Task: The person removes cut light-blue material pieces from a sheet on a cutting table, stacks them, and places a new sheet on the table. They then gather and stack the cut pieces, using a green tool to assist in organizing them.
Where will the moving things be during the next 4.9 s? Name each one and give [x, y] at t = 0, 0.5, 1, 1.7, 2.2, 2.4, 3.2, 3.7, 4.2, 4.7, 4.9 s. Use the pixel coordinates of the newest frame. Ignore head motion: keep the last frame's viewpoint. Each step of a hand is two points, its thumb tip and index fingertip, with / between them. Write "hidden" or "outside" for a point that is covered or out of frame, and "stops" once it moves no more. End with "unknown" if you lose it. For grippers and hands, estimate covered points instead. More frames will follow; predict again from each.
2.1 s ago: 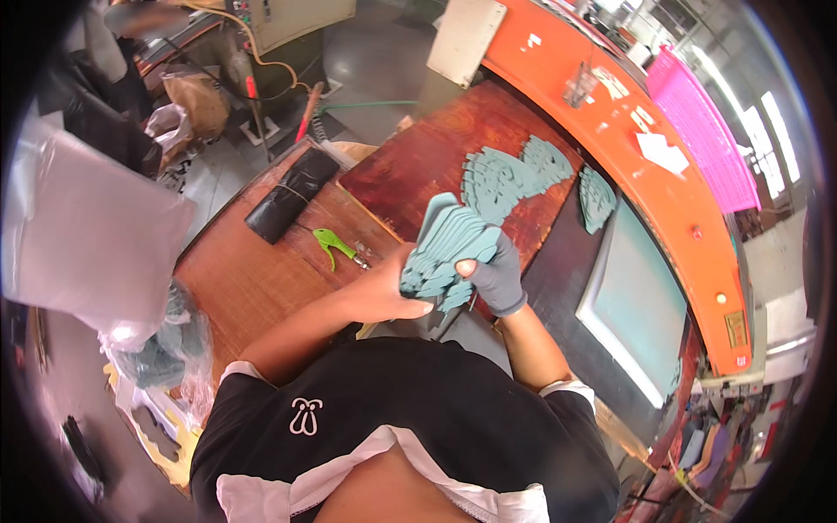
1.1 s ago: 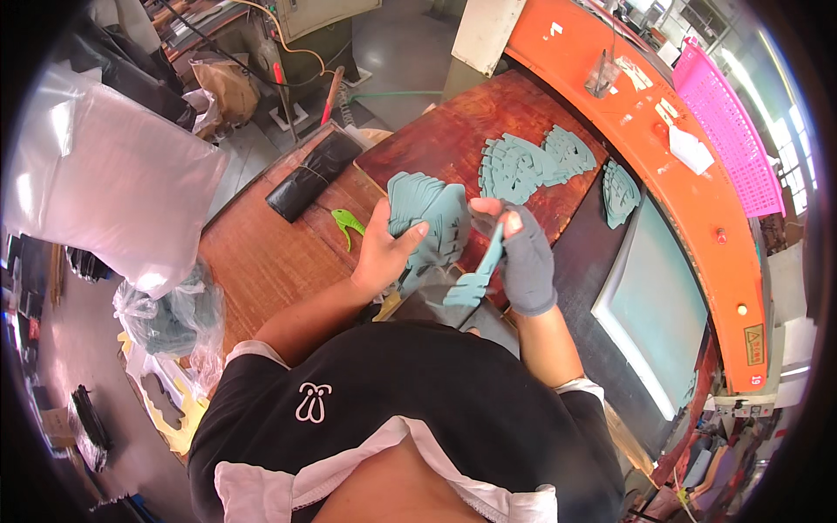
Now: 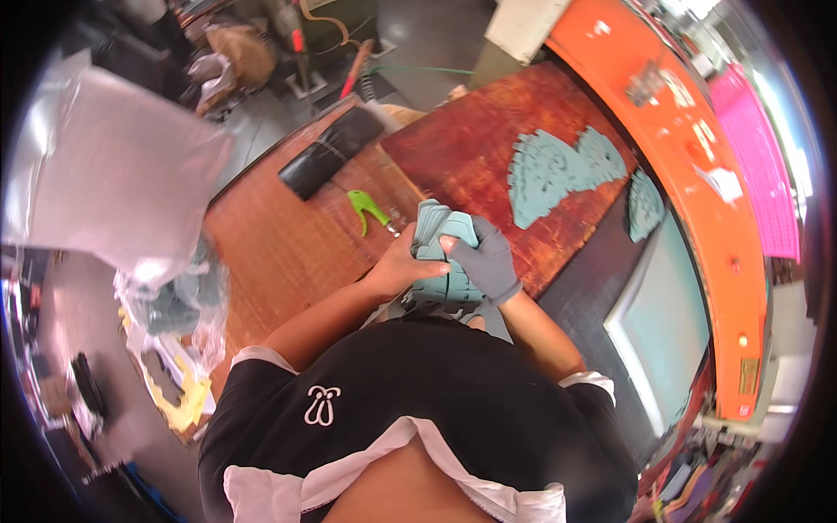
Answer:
stack of light-blue cut pieces: [442, 255] [297, 279] [305, 212] [606, 257] [632, 302] [631, 241] [485, 203] [476, 221] [436, 213] [305, 262] [277, 251]
green air blow gun: [369, 208] [366, 206] [421, 233] [561, 390] [578, 392] [556, 386] [560, 355] [542, 334] [543, 343] [492, 297] [479, 285]
left hand: [445, 269]/[436, 228] [291, 285]/[287, 271] [281, 212]/[292, 197] [571, 190]/[582, 192] [609, 211]/[624, 235] [600, 164]/[615, 180] [489, 132]/[541, 145] [477, 157]/[514, 160] [409, 166]/[448, 156] [287, 242]/[290, 234] [267, 233]/[262, 224]
right hand: [444, 237]/[449, 226] [365, 221]/[386, 208] [419, 249]/[413, 246] [536, 394]/[556, 377] [551, 396]/[563, 385] [534, 392]/[546, 382] [541, 363]/[548, 345] [514, 353]/[526, 333] [527, 353]/[533, 342] [487, 314]/[485, 303] [475, 303]/[474, 294]

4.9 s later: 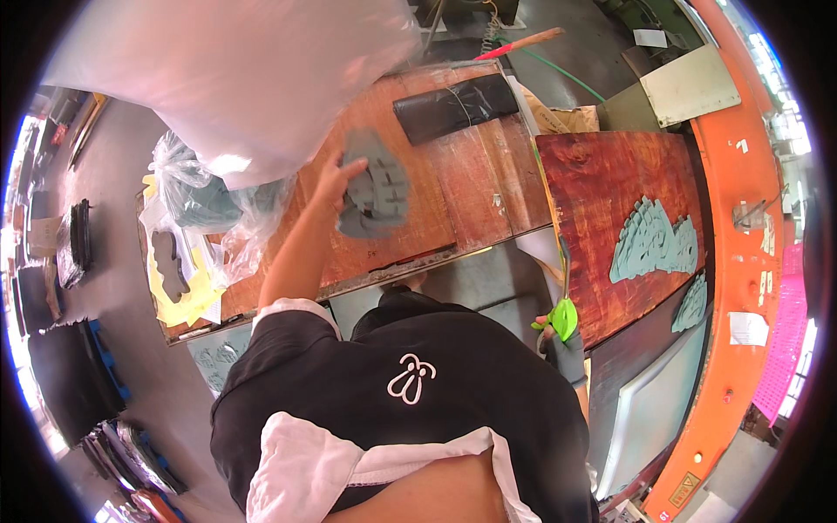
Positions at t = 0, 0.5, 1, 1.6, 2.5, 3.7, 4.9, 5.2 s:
stack of light-blue cut pieces: [373, 187] [334, 177] [362, 208] [408, 216] stops
green air blow gun: [564, 318] [555, 316] [552, 345] [617, 375] [613, 361] [569, 379] [604, 341] [586, 346]
stack of light-blue cut pieces: [643, 241] [643, 241] [643, 241] [644, 243] [637, 250] [622, 253] [639, 228] [623, 220]
left hand: [365, 162]/[357, 148] [344, 162]/[371, 144] [362, 247]/[377, 241] [643, 238]/[619, 210] [635, 235]/[631, 226] [601, 191]/[634, 201] [640, 165]/[655, 178] [622, 160]/[631, 169]
right hand: [547, 328]/[547, 318] [538, 326]/[540, 314] [533, 350]/[542, 338] [610, 371]/[602, 360] [605, 360]/[600, 354] [557, 389]/[578, 367] [595, 350]/[597, 345] [574, 361]/[585, 339]

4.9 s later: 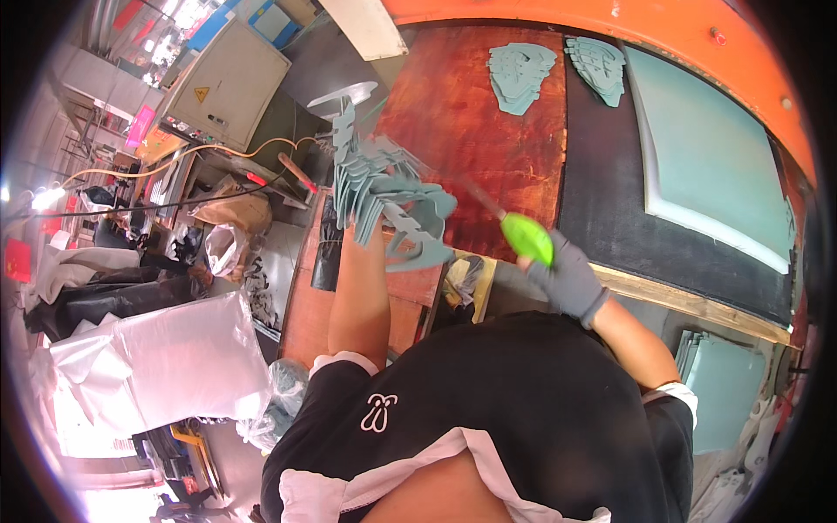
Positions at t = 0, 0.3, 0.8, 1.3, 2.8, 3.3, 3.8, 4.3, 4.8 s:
green air blow gun: [527, 239] [507, 270] [622, 197] [648, 198] [622, 181] [607, 133] [581, 164] [576, 189] [576, 189]
stack of light-blue cut pieces: [382, 190] [383, 196] [370, 231] [362, 270] [358, 351] [364, 359] stops
left hand: [344, 163]/[363, 142] [345, 175]/[363, 159] [335, 216]/[351, 198] [337, 261]/[352, 249] [361, 358]/[355, 353] [373, 367]/[366, 368] [376, 370]/[370, 381] [385, 375]/[381, 376] [380, 377]/[384, 373]
right hand: [521, 260]/[534, 245] [504, 296]/[506, 265] [613, 206]/[610, 204] [642, 199]/[659, 195] [620, 192]/[634, 174] [612, 163]/[610, 145] [581, 153]/[594, 128] [502, 225]/[493, 208] [391, 358]/[408, 338]

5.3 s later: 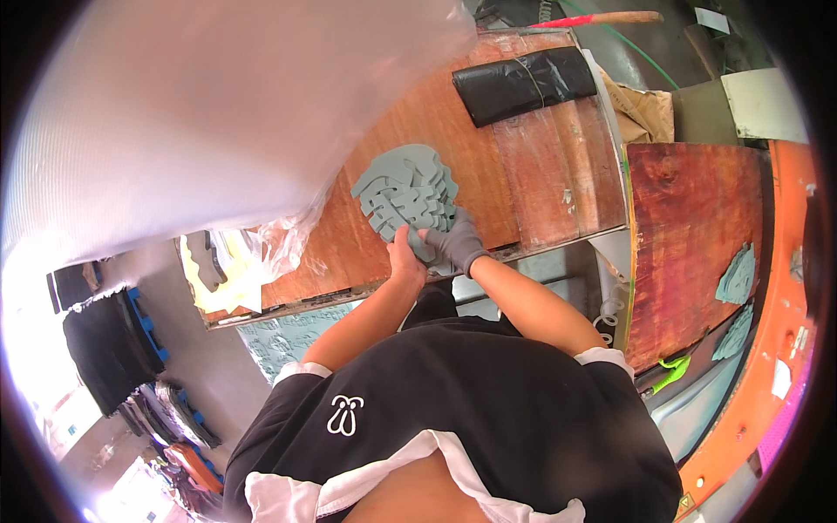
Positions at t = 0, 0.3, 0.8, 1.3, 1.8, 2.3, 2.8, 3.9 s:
stack of light-blue cut pieces: [407, 194] [410, 189] [446, 193] [454, 182] [458, 179] [446, 191] [449, 222] [456, 185]
left hand: [404, 225]/[404, 228] [404, 230]/[402, 231] [406, 233]/[420, 191] [427, 189]/[414, 141] [424, 193]/[424, 158] [481, 124]/[477, 124] [424, 275]/[428, 211] [448, 216]/[478, 170]
right hand: [423, 234]/[445, 210] [434, 232]/[452, 196] [470, 240]/[486, 194] [471, 224]/[502, 170] [477, 222]/[498, 175] [477, 239]/[482, 207] [466, 241]/[489, 194] [466, 213]/[492, 170]

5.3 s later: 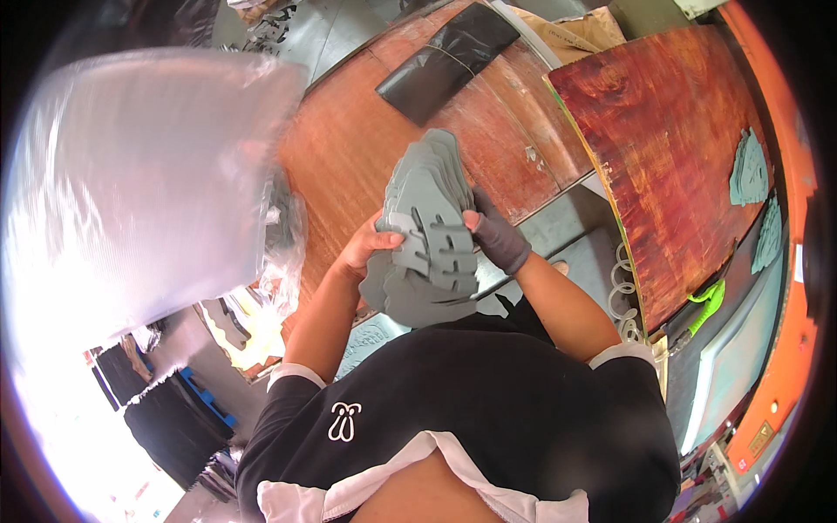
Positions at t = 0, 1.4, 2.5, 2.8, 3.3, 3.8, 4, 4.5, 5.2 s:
stack of light-blue cut pieces: [428, 233] [417, 209] [412, 214] [417, 215] [411, 207] [414, 210] [417, 211] [418, 221] [423, 232]
left hand: [398, 240]/[417, 209] [415, 206]/[393, 180] [410, 186]/[402, 179] [411, 186]/[392, 178] [414, 212]/[396, 192] [406, 191]/[389, 167] [404, 192]/[386, 161] [409, 203]/[392, 174] [412, 211]/[393, 188]
right hand: [458, 215]/[456, 183] [427, 217]/[443, 184] [413, 185]/[423, 173] [412, 184]/[424, 166] [420, 212]/[430, 188] [408, 191]/[418, 162] [407, 187]/[416, 161] [407, 198]/[416, 168] [410, 193]/[424, 161]

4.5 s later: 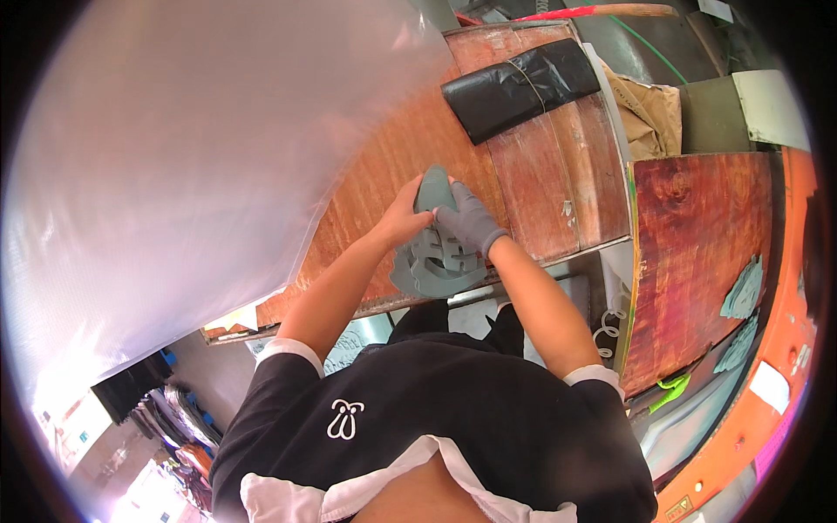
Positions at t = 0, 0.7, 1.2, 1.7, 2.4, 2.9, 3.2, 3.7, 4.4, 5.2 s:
stack of light-blue cut pieces: [437, 235] [439, 248] [436, 252] [433, 253] [475, 240] [472, 208] [473, 199] [480, 228] [430, 223] [424, 223]
left hand: [434, 215]/[423, 177] [434, 224]/[419, 191] [431, 236]/[432, 205] [423, 242]/[427, 199] [438, 275]/[446, 182] [423, 252]/[438, 197] [434, 229]/[447, 185] [430, 248]/[442, 219] [406, 253]/[403, 233] [409, 255]/[397, 231]
right hand: [435, 210]/[450, 180] [441, 206]/[461, 176] [440, 255]/[463, 221] [435, 254]/[454, 227] [497, 277]/[511, 228] [455, 238]/[455, 207] [449, 235]/[449, 198] [504, 148]/[516, 144] [494, 213]/[488, 220] [466, 219]/[470, 210]

